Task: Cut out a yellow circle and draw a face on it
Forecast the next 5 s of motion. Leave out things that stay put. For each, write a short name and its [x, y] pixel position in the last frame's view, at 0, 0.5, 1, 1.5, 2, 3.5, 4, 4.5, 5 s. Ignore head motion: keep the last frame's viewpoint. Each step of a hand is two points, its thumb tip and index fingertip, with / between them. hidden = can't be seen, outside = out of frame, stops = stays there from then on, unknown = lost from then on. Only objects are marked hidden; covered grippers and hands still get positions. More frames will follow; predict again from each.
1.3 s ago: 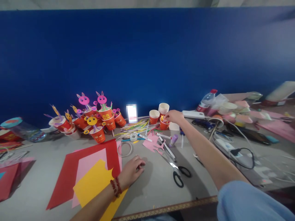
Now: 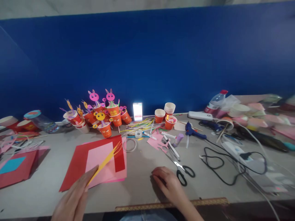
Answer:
yellow paper sheet: [104, 163] [144, 175] [145, 163] [140, 147] [128, 150] [143, 160] [143, 166] [143, 166] [147, 185]
small white tape roll: [138, 133] [138, 133] [138, 133] [138, 133] [138, 133] [138, 133] [139, 133] [141, 147] [148, 156]
left hand: [88, 193]/[95, 173] [132, 196]/[147, 189] [134, 188]/[149, 180] [131, 166]/[136, 156] [114, 166]/[119, 152] [145, 184]/[148, 175] [140, 135]/[140, 128] [141, 152]/[141, 139] [148, 162]/[149, 147]
right hand: [157, 176]/[152, 177] [171, 180]/[167, 179] [175, 177]/[170, 173] [159, 192]/[159, 170] [140, 180]/[144, 158] [159, 180]/[153, 176] [162, 181]/[155, 172] [158, 185]/[153, 169] [163, 197]/[157, 187]

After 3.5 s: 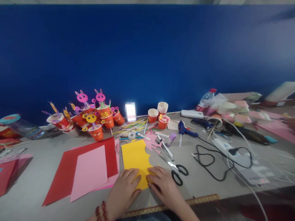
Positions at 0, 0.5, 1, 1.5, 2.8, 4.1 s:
yellow paper sheet: [136, 162] [137, 168] [137, 168] [140, 189] [139, 191] [140, 192]
small white tape roll: [132, 135] [132, 135] [134, 149] [141, 158] [147, 158] [148, 159]
left hand: [138, 187]/[142, 178] [134, 136]/[134, 129] [135, 154]/[134, 140] [141, 164]/[142, 149] [146, 165]/[145, 149] [147, 162]/[151, 159]
right hand: [153, 182]/[147, 178] [155, 183]/[149, 174] [152, 188]/[147, 171] [157, 200]/[151, 189] [153, 190]/[148, 181] [169, 163]/[165, 159]

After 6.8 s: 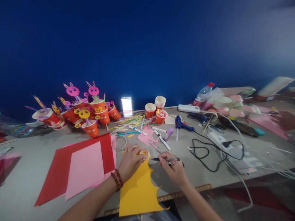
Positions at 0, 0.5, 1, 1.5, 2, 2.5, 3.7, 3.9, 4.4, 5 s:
black and clear pen: [166, 160] [154, 166] [149, 169] [155, 165] [160, 161] [159, 152] [159, 146] [161, 148] [152, 155] [153, 153]
left hand: [143, 158]/[147, 159] [140, 157]/[146, 158] [139, 156]/[146, 158] [140, 156]/[146, 158] [140, 156]/[147, 158] [138, 157]/[146, 158] [139, 157]/[146, 158] [139, 157]/[146, 158] [141, 158]/[148, 156] [148, 167]/[149, 156]
right hand: [161, 158]/[160, 163] [149, 164]/[145, 166] [146, 166]/[142, 167] [150, 163]/[147, 165] [155, 159]/[153, 163] [155, 151]/[156, 158] [154, 145]/[156, 152] [157, 145]/[157, 152] [150, 157]/[145, 153] [151, 156]/[144, 152]

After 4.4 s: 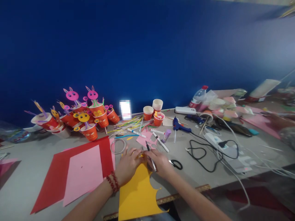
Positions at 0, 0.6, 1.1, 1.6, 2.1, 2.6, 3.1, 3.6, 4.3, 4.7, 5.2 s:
black and clear pen: [151, 157] [151, 155] [147, 144] [135, 143] [135, 143] [140, 140] [148, 139] [153, 142] [150, 159] stops
left hand: [140, 160]/[146, 158] [147, 169]/[148, 158] [144, 172]/[148, 158] [146, 172]/[149, 158] [150, 174]/[147, 158] [150, 174]/[147, 159] [150, 174]/[147, 159] [149, 173]/[147, 159] [144, 165]/[147, 159] [143, 151]/[140, 151] [143, 152]/[141, 149]
right hand: [149, 159]/[143, 155] [150, 158]/[143, 154] [142, 145]/[136, 143] [133, 147]/[136, 150] [134, 147]/[136, 150] [137, 143]/[139, 146] [144, 138]/[146, 144] [150, 142]/[151, 146] [149, 160]/[142, 155] [148, 159]/[142, 155] [145, 159]/[143, 161]

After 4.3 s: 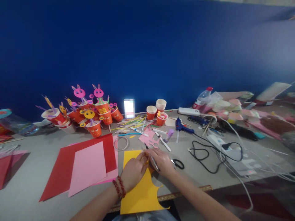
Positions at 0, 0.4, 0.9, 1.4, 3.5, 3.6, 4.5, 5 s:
small white tape roll: [145, 156] [145, 156] [145, 156] [145, 156] [145, 156] [145, 156] [129, 133] [116, 134]
black and clear pen: [152, 157] [151, 158] [146, 158] [129, 156] [118, 174] [114, 174] [179, 164] [185, 162]
left hand: [146, 162]/[149, 156] [145, 150]/[142, 149] [145, 150]/[144, 147] [147, 142]/[146, 139] unknown
right hand: [151, 158]/[144, 153] [150, 157]/[145, 152] [148, 156]/[145, 158] [139, 153]/[140, 154] [143, 161]/[145, 160] [147, 158]/[149, 161] [179, 161]/[173, 155] [182, 161]/[179, 151]

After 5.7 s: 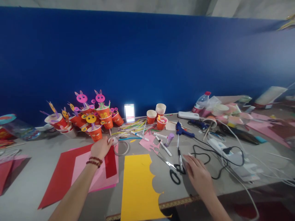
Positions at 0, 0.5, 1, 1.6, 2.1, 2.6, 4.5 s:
yellow paper sheet: [139, 187] [139, 187] [140, 190] [138, 189] [140, 187] [146, 187] [149, 191]
black-handled scissors: [173, 168] [173, 168] [169, 172] [153, 158] [159, 153] hidden [150, 157]
left hand: [112, 139]/[109, 144] [140, 172]/[136, 158] [132, 164]/[136, 160] [129, 155]/[131, 155] [128, 167]/[130, 164] [130, 168]/[131, 164] [132, 174]/[132, 170]
right hand: [188, 164]/[182, 156] [180, 174]/[180, 169] [175, 177]/[175, 175] [146, 163]/[152, 158] [152, 158]/[156, 157] unknown

